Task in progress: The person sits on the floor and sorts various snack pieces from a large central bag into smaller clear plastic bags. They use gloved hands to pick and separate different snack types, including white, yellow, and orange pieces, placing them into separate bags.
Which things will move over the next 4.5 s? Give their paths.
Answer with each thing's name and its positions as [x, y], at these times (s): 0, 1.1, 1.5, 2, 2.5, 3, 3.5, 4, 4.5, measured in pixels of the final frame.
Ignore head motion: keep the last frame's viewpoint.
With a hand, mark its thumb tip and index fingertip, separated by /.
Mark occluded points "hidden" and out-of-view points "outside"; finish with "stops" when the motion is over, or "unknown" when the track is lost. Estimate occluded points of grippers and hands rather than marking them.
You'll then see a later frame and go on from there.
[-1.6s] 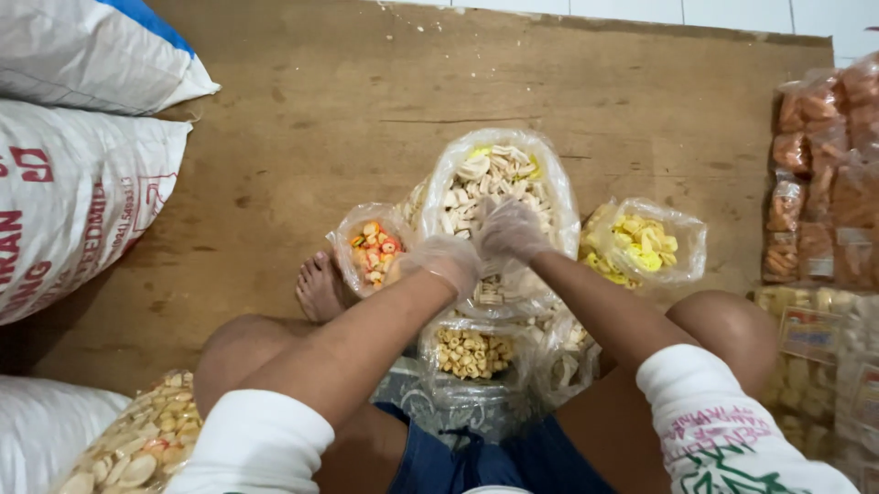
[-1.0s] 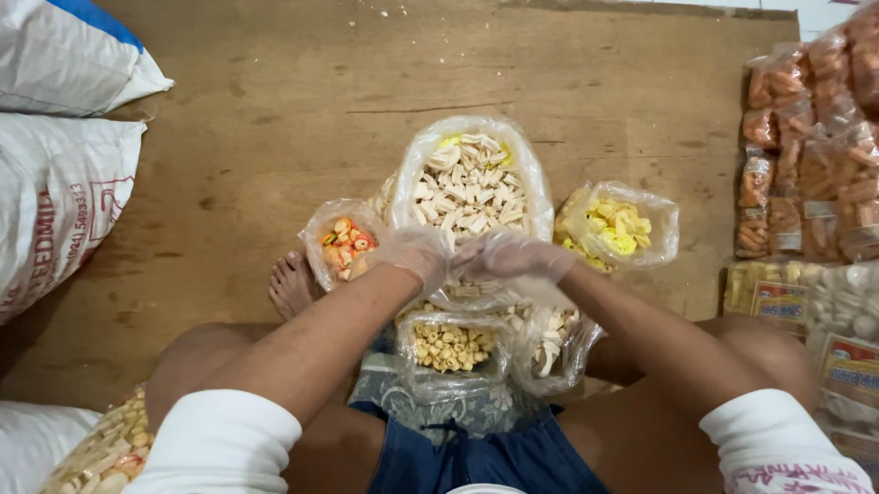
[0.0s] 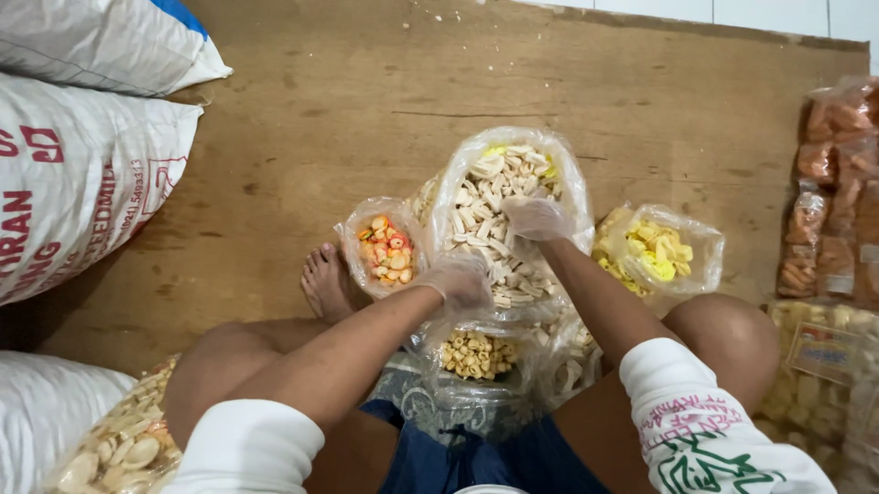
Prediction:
left hand: [484, 303]/[470, 296] [466, 246]/[462, 238] [477, 251]/[471, 251] [494, 229]/[481, 228] [495, 241]/[486, 237] [472, 238]/[467, 238] [520, 247]/[506, 232] [530, 297]/[513, 301] [507, 355]/[485, 345]
right hand: [496, 213]/[518, 211] [557, 171]/[554, 178] [529, 214]/[531, 205] [517, 212]/[528, 227] [512, 212]/[522, 231] [533, 216]/[540, 221] [548, 225]/[553, 216] [553, 274]/[552, 269] [523, 339]/[523, 337]

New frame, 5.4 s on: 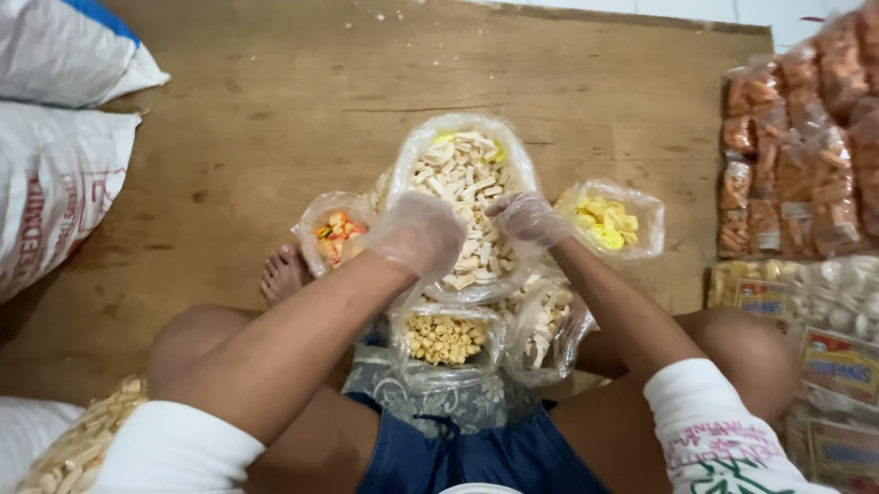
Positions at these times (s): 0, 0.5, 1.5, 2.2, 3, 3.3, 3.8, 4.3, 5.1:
left hand: [449, 248]/[439, 255] [441, 221]/[441, 238] [438, 192]/[440, 208] [481, 237]/[476, 242] [439, 300]/[426, 303] [431, 224]/[437, 234] [430, 207]/[433, 222] [438, 211]/[477, 165] [487, 207]/[502, 116]
right hand: [488, 225]/[483, 216] [489, 225]/[492, 224] [466, 187]/[470, 194] [503, 230]/[504, 231] [519, 209]/[558, 143] [502, 216]/[489, 181] [492, 243]/[494, 241] [480, 245]/[493, 247] [507, 161]/[518, 163]

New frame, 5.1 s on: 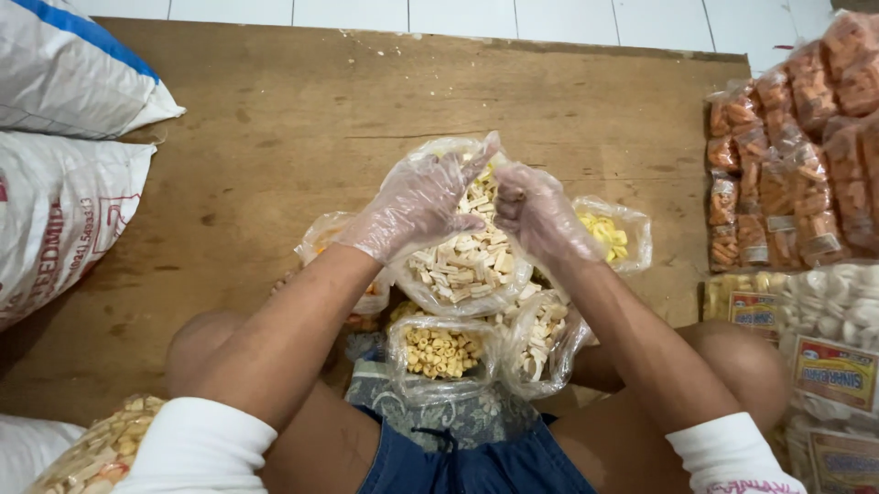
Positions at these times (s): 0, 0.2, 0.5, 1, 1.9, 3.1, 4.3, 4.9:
left hand: [486, 226]/[497, 139] [489, 224]/[489, 147] [487, 206]/[466, 141] [469, 207]/[448, 123] [524, 204]/[513, 205] [438, 221]/[431, 232] [427, 256]/[425, 262] [472, 208]/[470, 212]
right hand: [503, 181]/[514, 183] [480, 165]/[490, 175] [480, 154]/[484, 156] [445, 155]/[445, 163] [509, 186]/[495, 184] [480, 158]/[471, 177] [487, 205]/[483, 205] [489, 195]/[491, 195]

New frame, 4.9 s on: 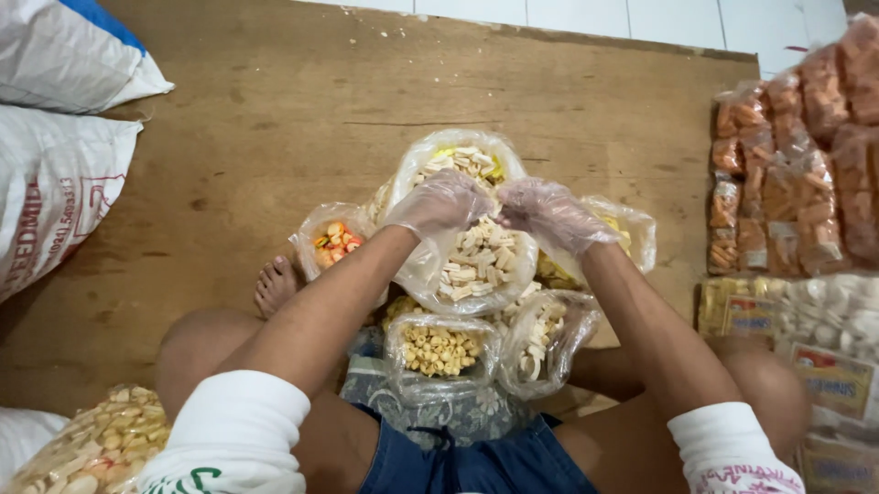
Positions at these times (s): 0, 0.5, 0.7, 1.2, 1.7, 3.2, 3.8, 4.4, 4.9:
pale cream snack piece: hidden hidden hidden [454, 225] [474, 230] hidden hidden hidden hidden
left hand: [484, 207]/[480, 210] [490, 200]/[495, 197] [486, 224]/[491, 227] [449, 237]/[462, 228] [466, 232]/[474, 228] [456, 267]/[455, 271] [443, 204]/[442, 218] [460, 225]/[461, 233] [482, 222]/[470, 212]
right hand: [503, 195]/[504, 194] [508, 202]/[513, 201] [522, 198]/[525, 203] [544, 295]/[534, 285] [486, 234]/[478, 227] [560, 255]/[553, 231] [472, 249]/[455, 228] [493, 199]/[497, 199] [493, 202]/[504, 184]

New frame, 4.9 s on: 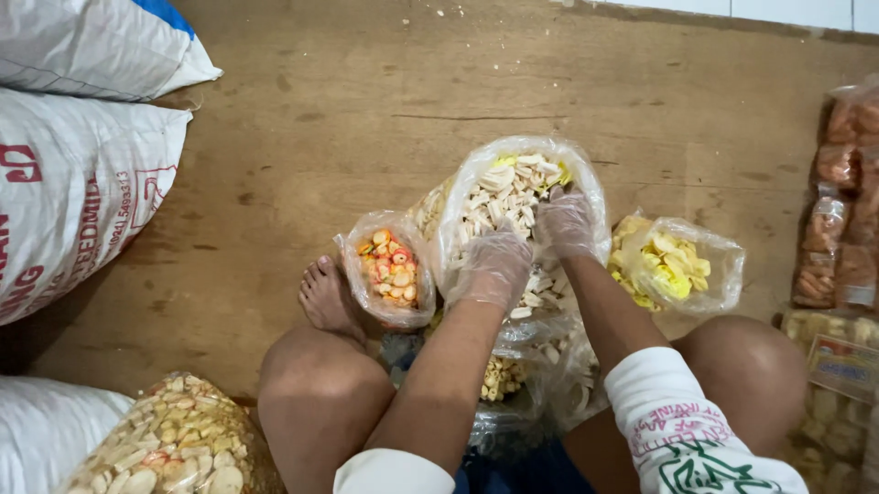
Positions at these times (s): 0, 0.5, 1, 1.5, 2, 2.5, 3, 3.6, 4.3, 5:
small tan snack piece: hidden hidden hidden hidden [532, 219] [500, 253] hidden hidden hidden hidden
left hand: [531, 249]/[518, 233] [524, 256]/[524, 262] [518, 249]/[524, 254] [500, 244]/[500, 230] [540, 228]/[540, 209] [517, 266]/[510, 264] [455, 347]/[459, 332] [479, 297]/[466, 297] [464, 222]/[460, 233] [475, 264]/[468, 268]
right hand: [544, 213]/[557, 192] [553, 190]/[553, 187] [552, 196]/[546, 196] [552, 199]/[546, 202] [539, 210]/[536, 206] [510, 260]/[506, 264] [496, 381]/[491, 365] [575, 345]/[574, 332] [515, 268]/[509, 256] [524, 195]/[522, 204]

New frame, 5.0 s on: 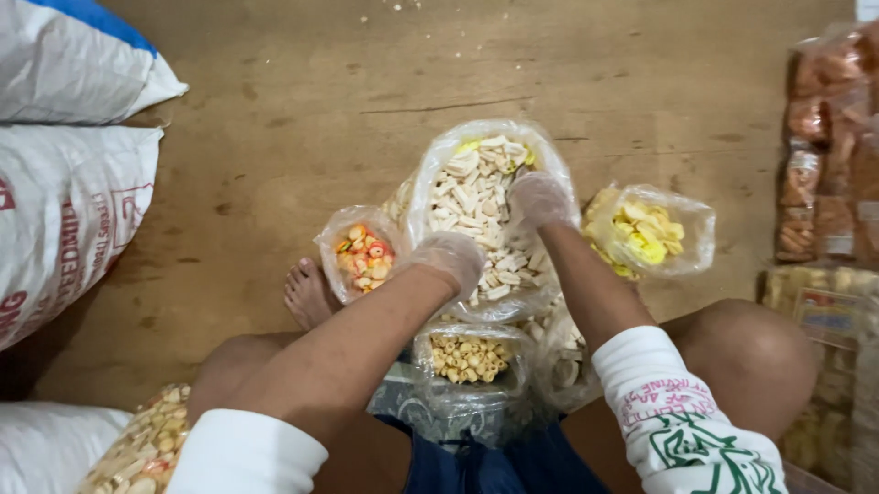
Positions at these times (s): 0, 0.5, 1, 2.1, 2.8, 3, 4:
yellow snack pieces: [529, 159] [529, 159] hidden [639, 207] hidden hidden hidden
left hand: [469, 271]/[463, 275] [464, 271]/[458, 274] [468, 254]/[465, 259] [470, 230]/[461, 239] [472, 229]/[465, 235] [469, 222]/[464, 229] [491, 214]/[486, 219]
right hand: [513, 195]/[512, 204] [518, 198]/[518, 195] [523, 217]/[520, 209] [638, 217]/[644, 203] [507, 192]/[506, 194] [515, 198]/[511, 201] [519, 206]/[530, 182]

